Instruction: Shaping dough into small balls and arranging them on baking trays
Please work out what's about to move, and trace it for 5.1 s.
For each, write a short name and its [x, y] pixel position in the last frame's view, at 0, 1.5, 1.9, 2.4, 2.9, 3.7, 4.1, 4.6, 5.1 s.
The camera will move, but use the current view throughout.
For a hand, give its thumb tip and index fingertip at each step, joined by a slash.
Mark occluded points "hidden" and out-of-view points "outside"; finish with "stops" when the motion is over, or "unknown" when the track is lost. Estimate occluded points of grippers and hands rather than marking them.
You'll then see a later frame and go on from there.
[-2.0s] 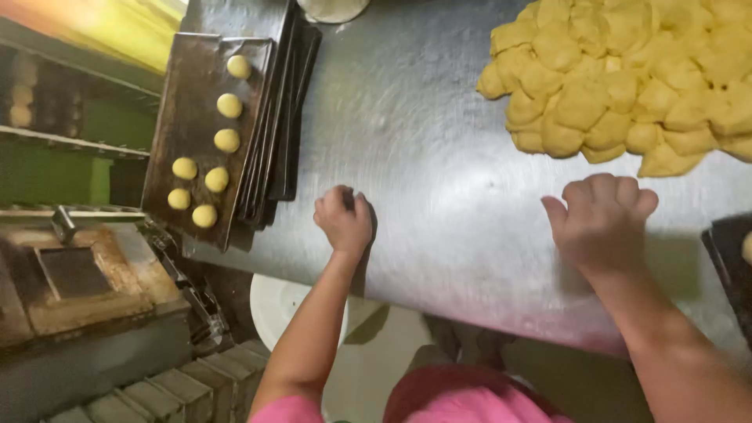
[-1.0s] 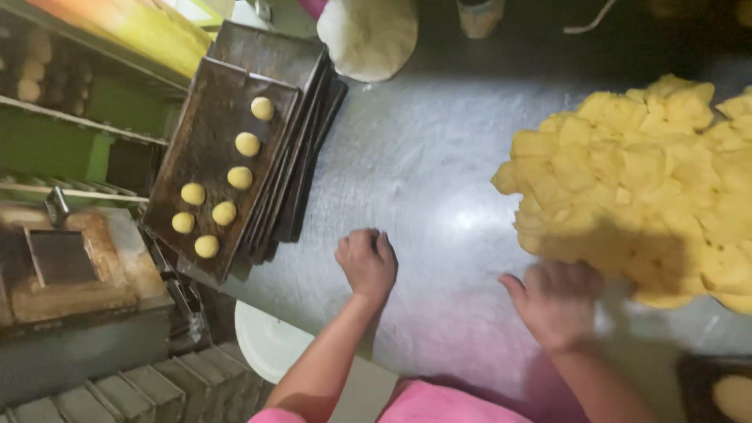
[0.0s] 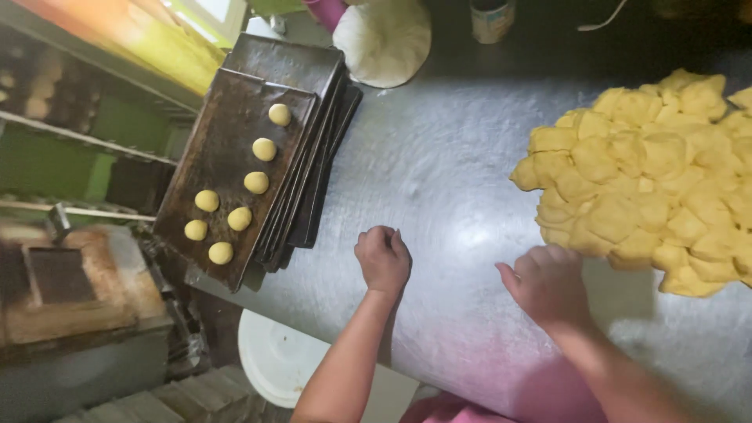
small yellow dough ball: hidden [464, 302] [229, 179] [242, 141] [229, 143] stops
lump of yellow dough: hidden hidden hidden hidden hidden hidden outside [401, 327] [325, 273]
left hand: [396, 236]/[393, 238] [469, 323]/[464, 299] [239, 184]/[217, 179] [239, 159]/[216, 133] [218, 188]/[175, 159] [397, 298]/[386, 276] [400, 294]/[386, 266] [394, 335]/[404, 294] [321, 278]/[321, 249]
right hand: [500, 267]/[525, 279] [508, 331]/[534, 293] [499, 312]/[518, 283] [486, 304]/[507, 274] [518, 310]/[540, 294] outside outside [398, 365]/[436, 316] [456, 396]/[552, 374]

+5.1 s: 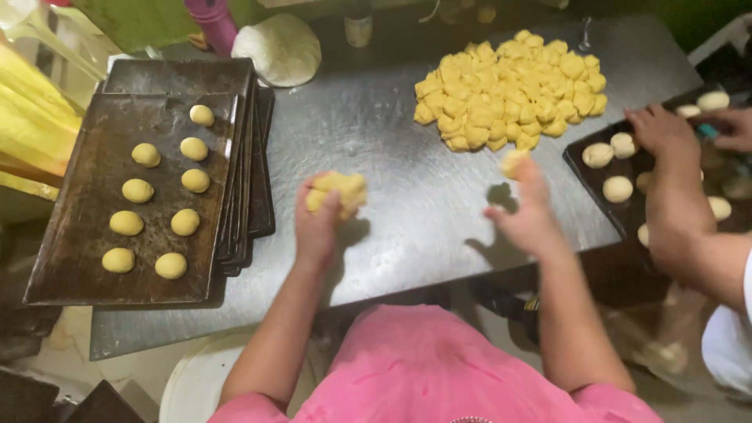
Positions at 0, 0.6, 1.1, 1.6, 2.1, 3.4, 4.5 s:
lump of yellow dough: [336, 192] [411, 226] [395, 224] [329, 250] [310, 270] [371, 210] [358, 197]
small yellow dough piece: [513, 162] [466, 180] stops
left hand: [337, 192]/[324, 176] [452, 230]/[428, 204] [423, 225]/[399, 207] [333, 251]/[319, 237] [300, 274]/[293, 256] [355, 205]/[344, 199] [390, 243]/[378, 207]
right hand: [476, 214]/[517, 168] [450, 218]/[450, 221] [448, 194]/[447, 200] [661, 165]/[663, 87] [662, 125]/[666, 75] [400, 222]/[398, 205] [394, 232]/[392, 227]

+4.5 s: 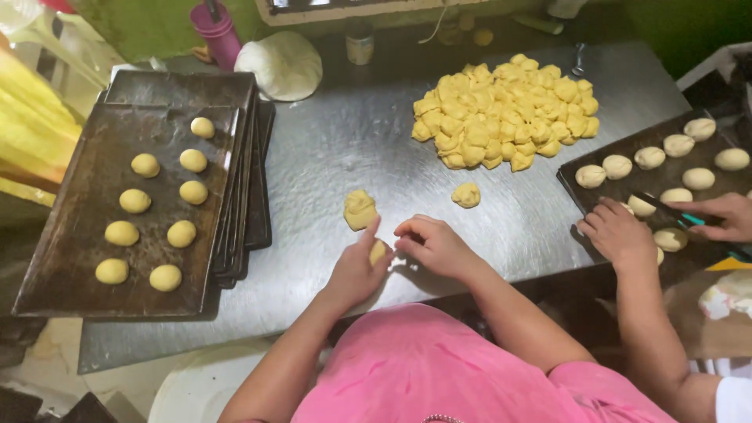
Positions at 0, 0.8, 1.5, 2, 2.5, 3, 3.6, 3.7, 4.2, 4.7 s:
small yellow dough piece: [466, 195] [466, 195] [466, 195] [466, 195] [466, 195] [474, 192] [324, 272] hidden hidden hidden
small yellow dough piece: [377, 251] [398, 244] [389, 281] [389, 263] [389, 244] [498, 254] hidden hidden hidden hidden
left hand: [391, 254]/[380, 218] [396, 252]/[394, 240] [394, 276]/[394, 280] [368, 268]/[363, 287] [363, 223]/[379, 212] [482, 215]/[478, 187] [339, 267]/[330, 274] [334, 271]/[323, 282] [344, 252]/[333, 258] [351, 271]/[336, 273]
right hand: [396, 244]/[394, 239] [403, 234]/[402, 232] [462, 184]/[454, 177] [456, 178]/[464, 183] [388, 262]/[382, 238] [496, 258]/[500, 250] [474, 243]/[483, 249] [467, 251]/[473, 249] [454, 241]/[464, 245] [452, 224]/[462, 225]

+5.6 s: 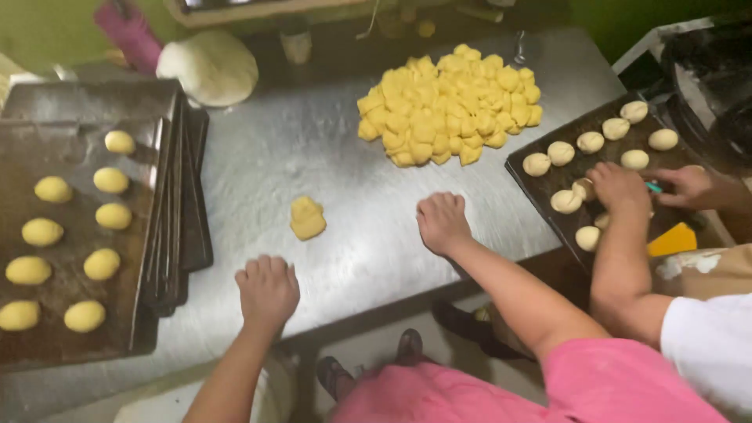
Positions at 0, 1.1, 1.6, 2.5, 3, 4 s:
left hand: [294, 274]/[281, 279] [283, 252]/[277, 256] [282, 255]/[280, 255] [272, 263]/[268, 260] [277, 256]/[274, 257] [276, 221]/[274, 223]
right hand: [420, 220]/[425, 222] [423, 204]/[429, 210] [415, 197]/[424, 203] [411, 204]/[424, 217] [395, 198]/[407, 211] [361, 189]/[374, 198]

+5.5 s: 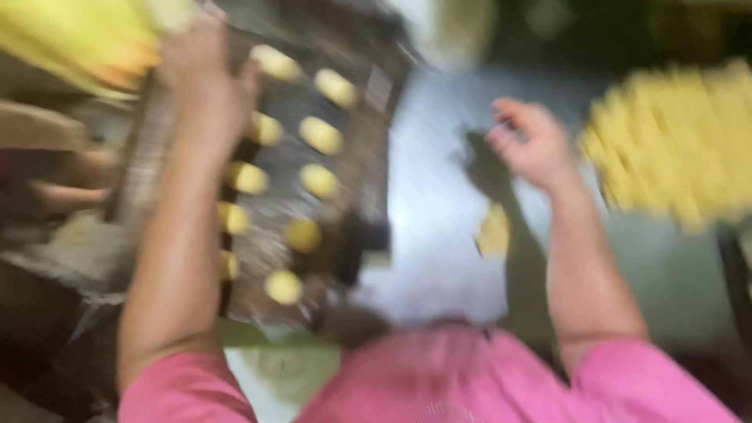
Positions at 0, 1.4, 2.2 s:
left hand: [270, 78]/[238, 24] [491, 279]/[476, 277] [501, 271]/[480, 268]
right hand: [488, 143]/[494, 111] [588, 277]/[596, 268] [590, 254]/[600, 252]

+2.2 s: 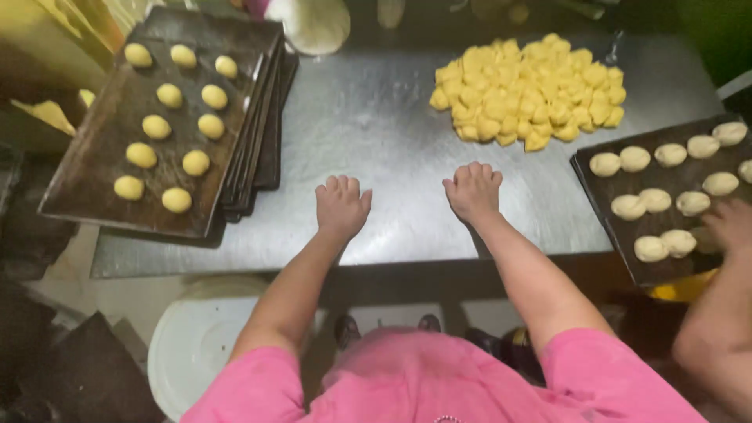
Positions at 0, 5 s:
right hand: [449, 188]/[461, 188] [468, 147]/[472, 146]

